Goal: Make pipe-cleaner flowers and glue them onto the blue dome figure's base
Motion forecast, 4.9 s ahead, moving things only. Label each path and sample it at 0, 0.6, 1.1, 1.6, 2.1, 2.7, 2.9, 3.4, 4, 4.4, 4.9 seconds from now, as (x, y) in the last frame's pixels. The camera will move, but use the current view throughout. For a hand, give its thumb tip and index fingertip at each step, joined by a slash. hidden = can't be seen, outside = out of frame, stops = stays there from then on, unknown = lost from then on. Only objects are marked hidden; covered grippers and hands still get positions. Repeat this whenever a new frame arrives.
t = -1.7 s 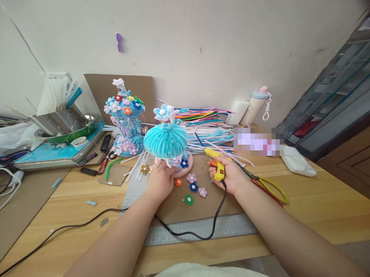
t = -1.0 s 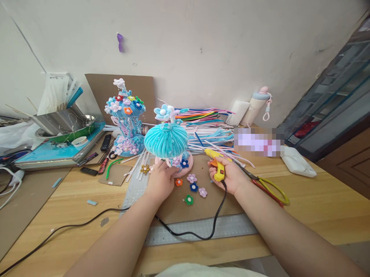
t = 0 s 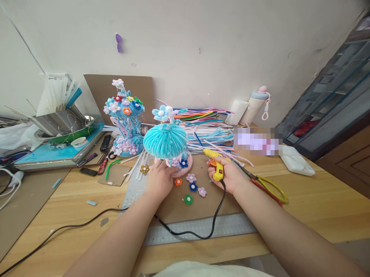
left hand: (169, 174)/(178, 170) (163, 174)/(172, 167) (168, 176)/(177, 169) (169, 176)/(178, 171) (169, 177)/(178, 172) (167, 167)/(166, 171) (169, 168)/(167, 170) (171, 171)/(178, 171) stops

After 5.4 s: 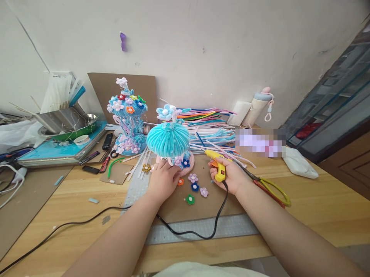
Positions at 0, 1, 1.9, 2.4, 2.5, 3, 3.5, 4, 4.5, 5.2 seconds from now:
yellow hot glue gun: (220, 164) (218, 165) (218, 159) (210, 157) (209, 157) (233, 154) (225, 159) (222, 162) (225, 186) (221, 185)
orange pipe-cleaner flower: (181, 182) (181, 182) (181, 182) (181, 182) (181, 182) (181, 182) (181, 181) (187, 182) (197, 193) (201, 194)
left hand: (180, 174)/(180, 171) (179, 173)/(180, 172) (162, 183)/(156, 191) (154, 169)/(156, 157) (153, 170)/(155, 157) (148, 165)/(150, 165) (181, 182)/(177, 179) (189, 182)/(184, 186) (190, 195)/(195, 198) (201, 193)/(197, 198)
right hand: (214, 160)/(212, 160) (214, 160)/(211, 161) (214, 159)/(213, 157) (206, 163)/(203, 156) (206, 164)/(201, 157) (230, 157)/(227, 149) (225, 162)/(222, 154) (215, 165)/(215, 159) (213, 193)/(210, 188) (207, 192)/(206, 189)

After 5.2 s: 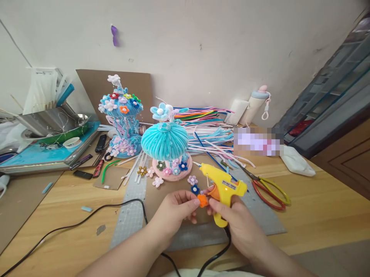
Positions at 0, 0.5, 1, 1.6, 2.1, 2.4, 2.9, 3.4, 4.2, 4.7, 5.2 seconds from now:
yellow hot glue gun: (224, 189) (235, 205) (235, 204) (237, 205) (247, 204) (241, 203) (248, 198) (246, 202) (242, 207) stops
orange pipe-cleaner flower: (203, 200) (191, 188) (191, 188) (190, 188) (189, 187) (192, 191) (191, 189) (204, 205) (206, 199) (191, 161) (189, 160)
left hand: (203, 199)/(198, 204) (191, 187)/(188, 193) (191, 187)/(188, 194) (191, 187)/(188, 194) (188, 185)/(186, 192) (191, 188)/(190, 195) (190, 187)/(188, 193) (193, 212)/(205, 208) (200, 222)/(208, 216) (191, 206)/(198, 204) (193, 208)/(199, 206)
right hand: (210, 197)/(207, 193) (229, 199)/(224, 216) (227, 199)/(225, 216) (226, 203)/(225, 218) (235, 202)/(231, 214) (233, 200)/(227, 211) (235, 194)/(231, 202) unknown

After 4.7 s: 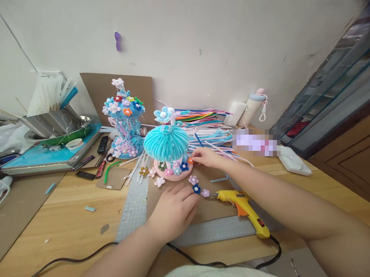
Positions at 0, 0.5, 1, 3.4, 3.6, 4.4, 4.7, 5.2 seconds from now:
yellow hot glue gun: (242, 204) (242, 204) (242, 204) (242, 204) (241, 204) (256, 196) (286, 200) (303, 162)
blue dome figure with pink base: (166, 144) (166, 144) (166, 144) hidden (178, 143) stops
right hand: (190, 160)/(193, 161) (190, 160)/(192, 161) (187, 160)/(191, 159) (229, 175)/(237, 181) (240, 208)/(253, 214) (258, 202)/(257, 204) (284, 207)/(280, 208) (293, 180)/(284, 178)

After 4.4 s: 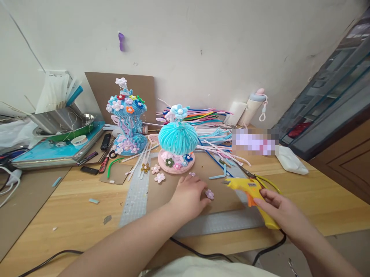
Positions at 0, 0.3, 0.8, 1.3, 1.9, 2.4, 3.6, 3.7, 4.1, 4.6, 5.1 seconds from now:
yellow hot glue gun: (251, 192) (278, 195) (290, 158) (213, 182) (206, 174) (210, 177) (211, 190) (211, 191) (211, 190) (211, 192) (213, 195)
bright green pipe-cleaner flower: (191, 198) (191, 198) (189, 200) (170, 181) (184, 187) (185, 187) (175, 181) stops
left hand: (209, 201)/(207, 192) (192, 202)/(193, 198) (185, 202)/(190, 203) (169, 177)/(168, 183) (184, 186)/(180, 188) (186, 188)/(183, 191) (176, 183)/(171, 186) stops
right hand: (253, 197)/(253, 200) (276, 202)/(272, 203) (282, 174)/(275, 173) (212, 185)/(206, 193) (193, 191)/(194, 180) (195, 196)/(199, 190) (208, 185)/(203, 197) (208, 185)/(204, 200) (207, 186)/(205, 200) (204, 192)/(204, 201) (204, 198)/(203, 196)

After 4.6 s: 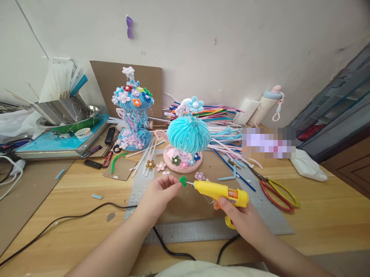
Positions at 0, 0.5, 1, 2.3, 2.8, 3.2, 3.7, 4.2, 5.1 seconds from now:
yellow hot glue gun: (225, 196) (226, 199) (225, 199) (277, 175) (256, 186) (251, 186) (230, 185) (228, 181) (228, 181)
bright green pipe-cleaner flower: (183, 182) (184, 182) (182, 180) (180, 182) (183, 190) (187, 193) (197, 202) (201, 208) (205, 210)
left hand: (185, 183)/(180, 187) (187, 184)/(181, 187) (185, 182)/(179, 187) (179, 189)/(179, 189) (173, 191)/(177, 195) (177, 193)/(179, 199) (185, 205)/(192, 210) (186, 211)/(192, 218) (188, 206)/(190, 216)
right hand: (216, 195)/(214, 205) (216, 202)/(213, 199) (215, 202)/(212, 199) (287, 169)/(266, 175) (255, 178)/(242, 181) (250, 179)/(238, 182) (228, 181)/(234, 192) (213, 215)/(208, 213) (215, 217)/(210, 219)

